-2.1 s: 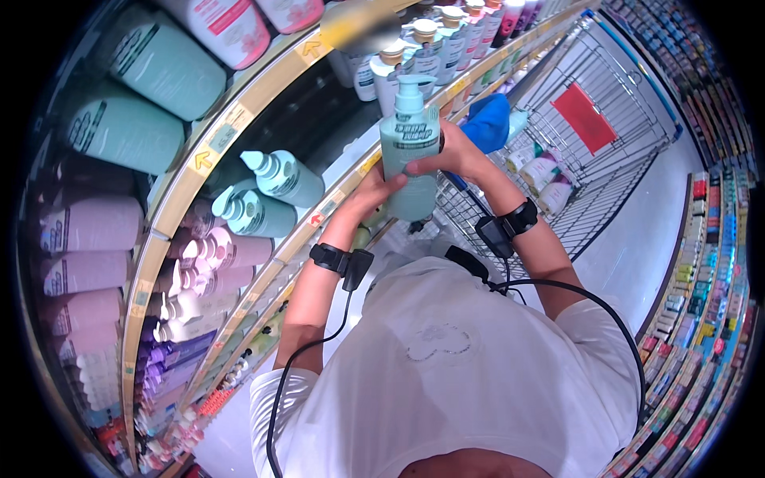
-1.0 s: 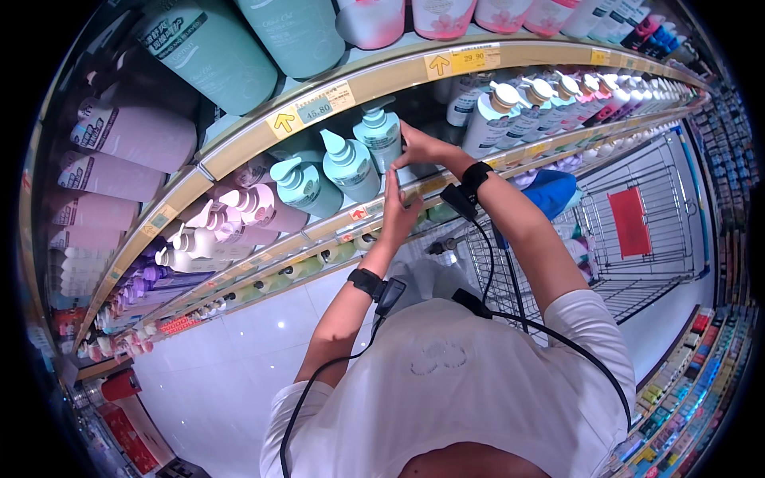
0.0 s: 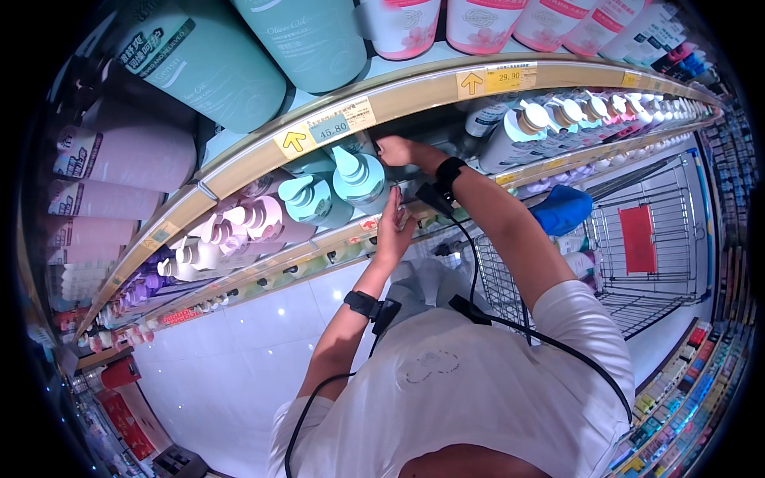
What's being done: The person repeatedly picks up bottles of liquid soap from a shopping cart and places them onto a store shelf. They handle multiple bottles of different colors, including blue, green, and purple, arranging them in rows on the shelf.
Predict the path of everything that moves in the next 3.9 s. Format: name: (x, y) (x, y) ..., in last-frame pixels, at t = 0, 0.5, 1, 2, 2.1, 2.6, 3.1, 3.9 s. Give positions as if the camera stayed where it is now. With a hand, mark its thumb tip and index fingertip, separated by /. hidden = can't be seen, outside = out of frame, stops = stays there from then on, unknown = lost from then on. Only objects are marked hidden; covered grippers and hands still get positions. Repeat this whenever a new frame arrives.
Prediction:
teal pump bottle: (584, 215) (584, 215) (584, 215) (593, 225) (604, 236) (588, 264) (488, 267) (467, 225)
left hand: (412, 218)/(394, 187) (418, 223)/(411, 193) (589, 275)/(591, 265) (573, 252)/(575, 229) (580, 259)/(584, 236) (576, 284)/(580, 238) (487, 253)/(486, 234) (459, 201)/(458, 202)
right hand: (370, 171)/(367, 157) (398, 178)/(391, 137) (577, 255)/(577, 249) (580, 227)/(571, 229) (592, 239)/(582, 241) (569, 300)/(579, 277) (510, 249)/(488, 260) (490, 200)/(464, 219)

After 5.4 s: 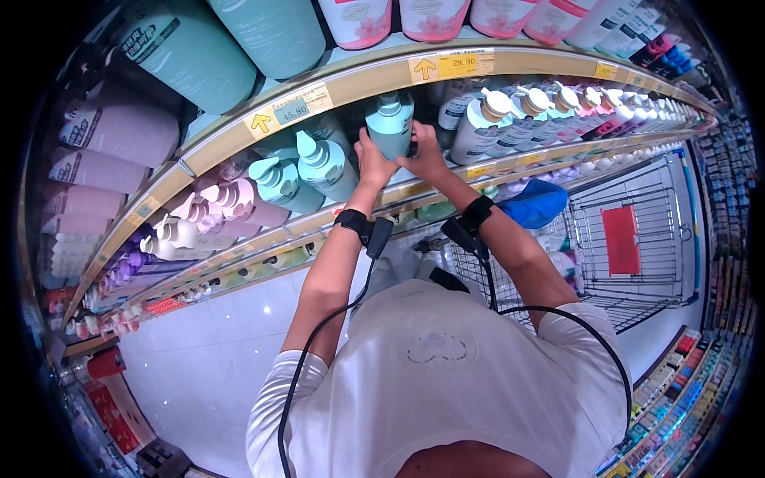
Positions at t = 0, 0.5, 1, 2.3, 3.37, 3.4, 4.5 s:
teal pump bottle: (391, 128) (379, 119) (366, 136) hidden hidden hidden hidden
white and purple pump bottle: (558, 263) (558, 263) (558, 263) (558, 263) (553, 261) (553, 262) (494, 268)
white and purple pump bottle: (561, 290) (561, 290) (561, 290) (561, 290) (561, 286) (561, 287) (506, 295)
left hand: (400, 157)/(366, 126) (396, 162)/(361, 139) (393, 174)/(366, 144) (455, 216)/(464, 195) (548, 276)/(557, 250) (549, 276)/(558, 250) (487, 285)/(502, 258)
right hand: (398, 159)/(414, 119) (379, 141)/(393, 118) (352, 129)/(350, 114) (466, 193)/(461, 176) (543, 281)/(561, 299) (543, 281)/(561, 299) (483, 288)/(502, 306)

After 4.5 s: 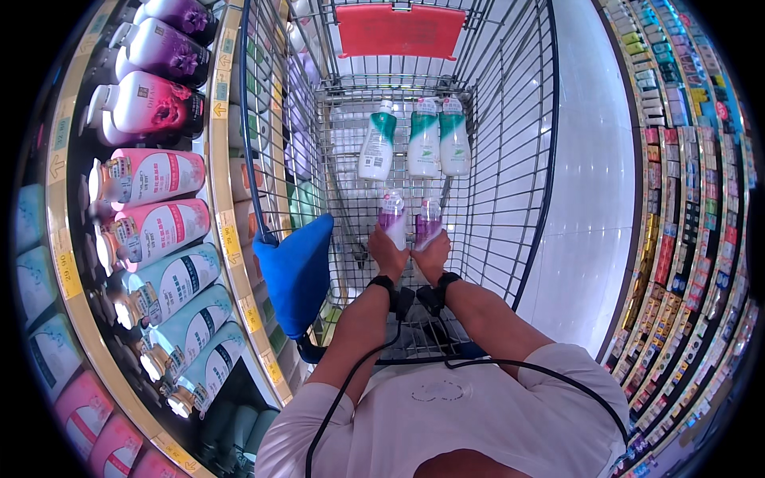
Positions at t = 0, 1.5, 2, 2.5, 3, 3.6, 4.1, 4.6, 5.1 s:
white and green pump bottle: (378, 143) (379, 218) (318, 402) (310, 423) (308, 429) (304, 427) (293, 438) (280, 434) (237, 411)
white and purple pump bottle: (392, 220) hidden (395, 240) stops
white and purple pump bottle: (428, 226) (424, 242) stops
left hand: (407, 247)/(378, 222) (394, 269)/(356, 239) (319, 391)/(300, 359) (292, 419)/(294, 392) (273, 429)/(288, 412) (272, 422)/(284, 403) (270, 428)/(272, 407) (311, 416)/(277, 397) (257, 389)/(236, 394)
right hand: (409, 250)/(441, 228) (390, 242)/(396, 192) (345, 397)/(304, 370) (306, 405)/(298, 372) (294, 387)/(288, 370) (291, 381)/(288, 365) (278, 403)/(277, 384) (304, 421)/(262, 401) (255, 403)/(223, 402)

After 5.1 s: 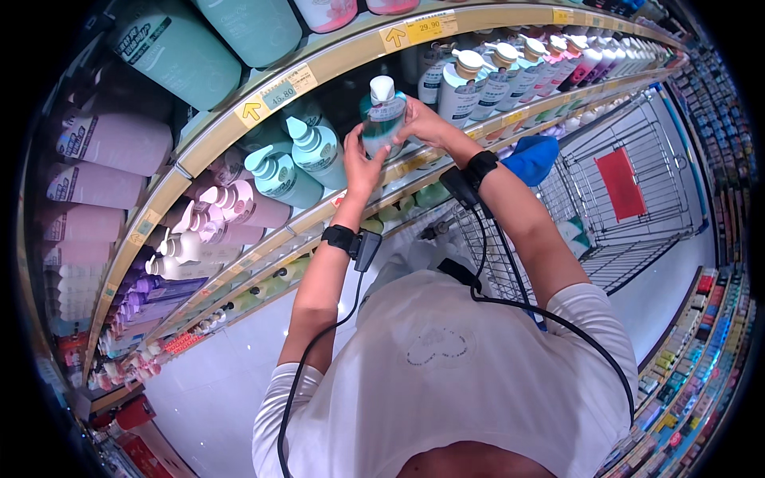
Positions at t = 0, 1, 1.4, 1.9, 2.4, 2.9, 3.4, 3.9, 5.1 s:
white and green pump bottle: (382, 122) (352, 117) (350, 113) (346, 106) stops
white and green pump bottle: (569, 228) (569, 228) (569, 228) (569, 228) (569, 228) (566, 228) (575, 205) (559, 203) (530, 198)
left hand: (387, 148)/(363, 125) (372, 141)/(335, 135) (378, 142)/(343, 137) (421, 147)/(406, 121) (559, 226)/(560, 216) (550, 239)/(544, 233) (569, 217)/(563, 206) (544, 219)/(537, 194) (522, 168)/(522, 178)
right hand: (397, 143)/(381, 107) (367, 136)/(361, 115) (360, 133)/(360, 114) (407, 135)/(397, 119) (569, 229)/(569, 230) (554, 231)/(559, 244) (572, 210)/(572, 217) (569, 210)/(560, 207) (553, 184)/(530, 189)

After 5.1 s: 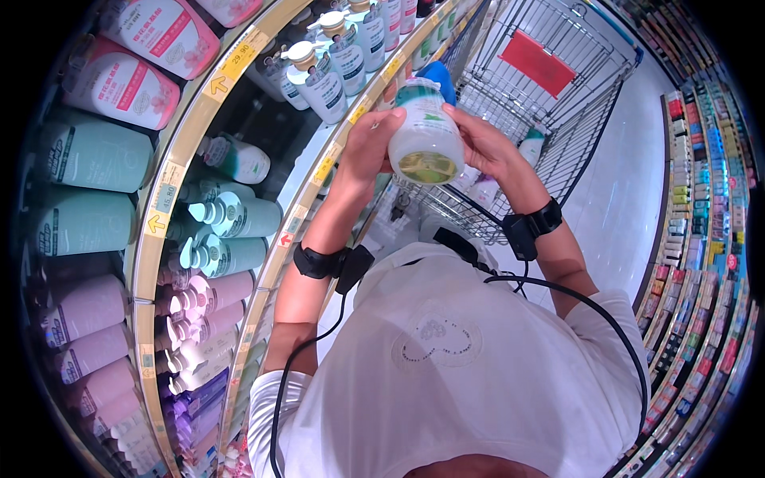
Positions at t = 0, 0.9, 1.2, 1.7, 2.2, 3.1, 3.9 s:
white and green pump bottle: (424, 134) (263, 168) (255, 168) (255, 167) (252, 168) (236, 162) (236, 162)
left hand: (397, 113)/(410, 121) (295, 177)/(259, 185) (290, 175)/(254, 190) (296, 176)/(263, 193) (288, 175)/(255, 189) (485, 116)/(482, 99) (513, 155)/(508, 148)
right hand: (447, 105)/(431, 124) (283, 180)/(256, 149) (276, 178)/(251, 146) (283, 182)/(257, 152) (278, 179)/(261, 157) (473, 105)/(465, 94) (512, 149)/(531, 159)

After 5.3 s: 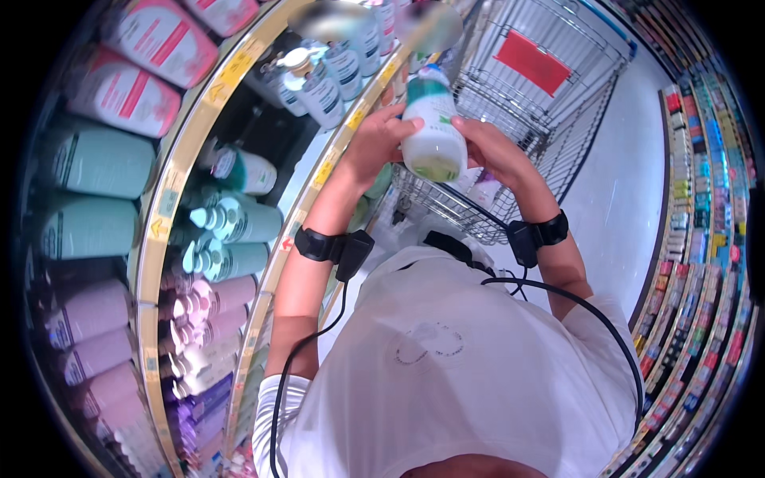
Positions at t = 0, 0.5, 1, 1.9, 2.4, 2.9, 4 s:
white and green pump bottle: (432, 128) (303, 154) (265, 177) (263, 183) stops
white and purple pump bottle: (484, 189) (484, 189) (484, 189) (484, 189) (484, 189) (484, 189) (515, 153)
left hand: (414, 118)/(425, 113) (318, 182)/(281, 156) (305, 203)/(270, 200) (311, 203)/(280, 208) (322, 205)/(295, 201) (476, 119)/(478, 115) (494, 167)/(497, 160)
right hand: (453, 116)/(445, 137) (327, 174)/(303, 137) (293, 187)/(267, 167) (294, 193)/(267, 171) (308, 183)/(280, 159) (476, 114)/(472, 114) (494, 166)/(496, 166)

